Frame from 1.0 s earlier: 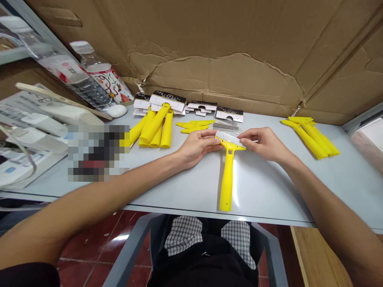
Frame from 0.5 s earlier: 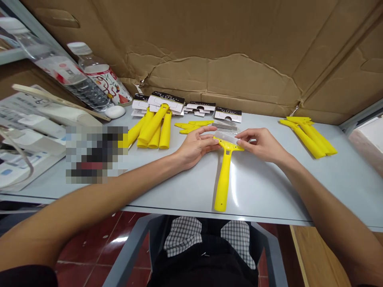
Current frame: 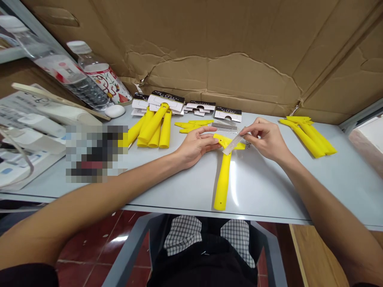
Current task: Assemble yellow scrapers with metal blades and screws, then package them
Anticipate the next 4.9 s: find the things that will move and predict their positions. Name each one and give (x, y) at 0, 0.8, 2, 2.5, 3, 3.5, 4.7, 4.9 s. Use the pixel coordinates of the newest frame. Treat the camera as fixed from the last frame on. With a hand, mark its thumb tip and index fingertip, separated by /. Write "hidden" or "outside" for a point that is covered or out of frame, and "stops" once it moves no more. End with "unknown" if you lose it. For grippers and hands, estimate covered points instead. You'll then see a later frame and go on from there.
yellow scraper handle: (224, 174) (225, 177) (221, 182) (221, 172) (222, 175) (230, 177) (229, 176) (226, 177)
metal scraper blade: (233, 143) (229, 132) (223, 140) (223, 135) (223, 138) stops
left hand: (219, 140)/(217, 130) (222, 143)/(219, 133) (220, 141)/(211, 133) (213, 133)/(202, 126) (214, 137)/(203, 130) (215, 139)/(209, 132) stops
right hand: (245, 134)/(239, 134) (237, 137)/(240, 127) (225, 139)/(228, 140) (232, 138)/(232, 143) (230, 143)/(231, 144) (234, 141)/(235, 135) (232, 142)/(234, 136) (232, 143)/(232, 141)

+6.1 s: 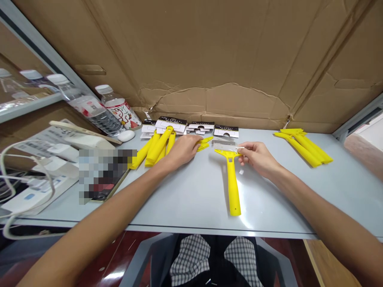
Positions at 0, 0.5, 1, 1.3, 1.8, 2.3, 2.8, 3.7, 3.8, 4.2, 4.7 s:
yellow blade cover plate: (205, 140) (205, 141) (205, 136) (202, 133) (203, 133) (214, 142) (222, 149) (221, 143) (221, 143) (228, 150) (228, 151)
left hand: (199, 144)/(204, 141) (201, 143)/(204, 141) (197, 139)/(204, 133) (203, 140)/(207, 124) (204, 135)/(200, 132) (212, 144)/(207, 134) (219, 147)/(214, 143) (215, 140)/(209, 143) (214, 140)/(210, 142) (220, 148)/(214, 149) (223, 149)/(216, 150)

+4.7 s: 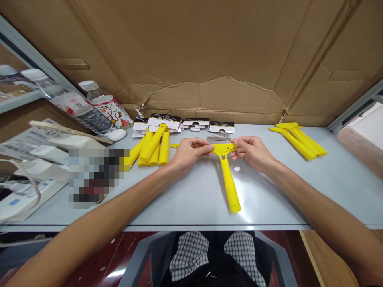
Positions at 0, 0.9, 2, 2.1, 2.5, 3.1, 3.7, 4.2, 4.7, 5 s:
left hand: (218, 146)/(211, 147) (212, 145)/(213, 148) (212, 145)/(214, 148) (213, 146)/(214, 148) (213, 147)/(214, 149) (212, 146)/(217, 151) (212, 150)/(215, 155) stops
right hand: (231, 141)/(231, 144) (232, 145)/(232, 143) (230, 148)/(232, 143) (230, 148)/(232, 144) (229, 150)/(230, 146) (230, 149)/(230, 144) (237, 143)/(237, 144) (251, 148)/(243, 149) (248, 157)/(242, 160) (246, 157)/(242, 160)

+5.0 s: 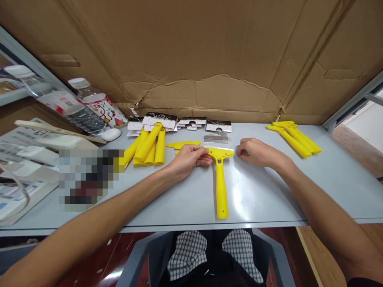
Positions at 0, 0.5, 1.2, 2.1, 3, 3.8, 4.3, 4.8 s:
yellow scraper handle: (221, 183) (224, 188) (226, 191) (225, 190) (221, 183) (220, 184) (213, 176) (209, 171)
metal scraper blade: (221, 147) (220, 150) (214, 151) (214, 151) (219, 146) (219, 147) (220, 141) (221, 141)
left hand: (210, 150)/(212, 155) (213, 153)/(215, 159) (217, 154)/(219, 160) (217, 154)/(218, 159) (211, 149)/(213, 154) (212, 149)/(214, 154) (219, 154)/(207, 137) (217, 166)/(218, 143)
right hand: (243, 155)/(239, 159) (233, 144)/(231, 148) (218, 154)/(217, 158) (231, 154)/(217, 158) (223, 153)/(225, 156) (224, 155)/(224, 156) (225, 149)/(225, 151) (224, 151)/(225, 152)

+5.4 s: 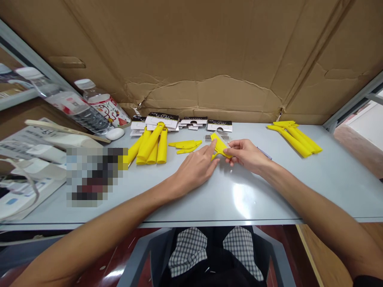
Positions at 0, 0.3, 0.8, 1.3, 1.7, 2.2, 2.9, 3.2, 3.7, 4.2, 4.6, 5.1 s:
yellow scraper handle: (212, 157) (205, 160) (193, 171) (193, 173) (193, 173) (194, 175) (194, 174) (194, 174) (194, 173) (194, 174) (196, 178) (196, 180)
left hand: (219, 160)/(220, 144) (214, 158)/(218, 143) (216, 155)/(207, 159) (215, 160)/(206, 163) (214, 161)/(206, 164) (216, 163)/(206, 163) (215, 161)/(206, 162) (215, 161)/(207, 162) (215, 161)/(207, 162) (214, 161)/(207, 161) (218, 161)/(209, 166) (217, 162)/(209, 167)
right hand: (221, 153)/(225, 151) (223, 139)/(226, 148) (241, 134)/(241, 139) (252, 155)/(246, 156) (234, 146)/(230, 149) (230, 150)/(230, 153) (256, 159)/(251, 160) (251, 161)/(249, 163) (243, 156)/(243, 159) (245, 154)/(243, 158) (238, 149)/(231, 148) (224, 151)/(221, 153)

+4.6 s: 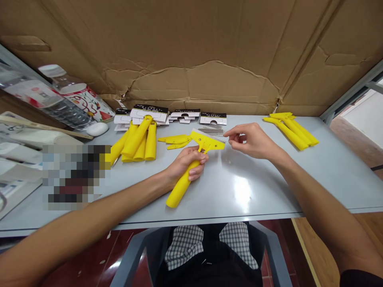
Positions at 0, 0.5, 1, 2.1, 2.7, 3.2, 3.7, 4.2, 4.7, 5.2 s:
metal scraper blade: (209, 136) (206, 136) (206, 136) (209, 138) (208, 137) (210, 138) (210, 139) (211, 137) (207, 136) (201, 132)
yellow blade cover plate: (207, 142) (205, 143) (205, 143) (207, 145) (207, 144) (207, 144) (209, 146) (208, 144) (206, 142) (200, 138)
small metal screw: hidden (215, 146) (216, 148) (220, 150) (218, 150) (218, 149) (220, 151) (217, 147) (215, 144) (209, 140)
small screwdriver with blue and red handle: hidden hidden hidden hidden hidden hidden hidden hidden (251, 136) (233, 139)
left hand: (210, 156)/(201, 162) (209, 158)/(201, 164) (210, 158)/(201, 163) (214, 163)/(204, 163) (212, 161)/(204, 163) (211, 160)/(203, 161) (214, 164)/(206, 164) (210, 160)/(202, 161) (210, 157)/(201, 160) (206, 152)/(199, 153)
right hand: (232, 143)/(225, 142) (217, 146)/(214, 148) (218, 149)/(215, 150) (223, 150)/(215, 144) (220, 152)/(218, 142) (224, 152)/(224, 138) (221, 145)/(209, 143) (238, 139)/(240, 139) (255, 141)/(254, 139) (238, 146)/(230, 142)

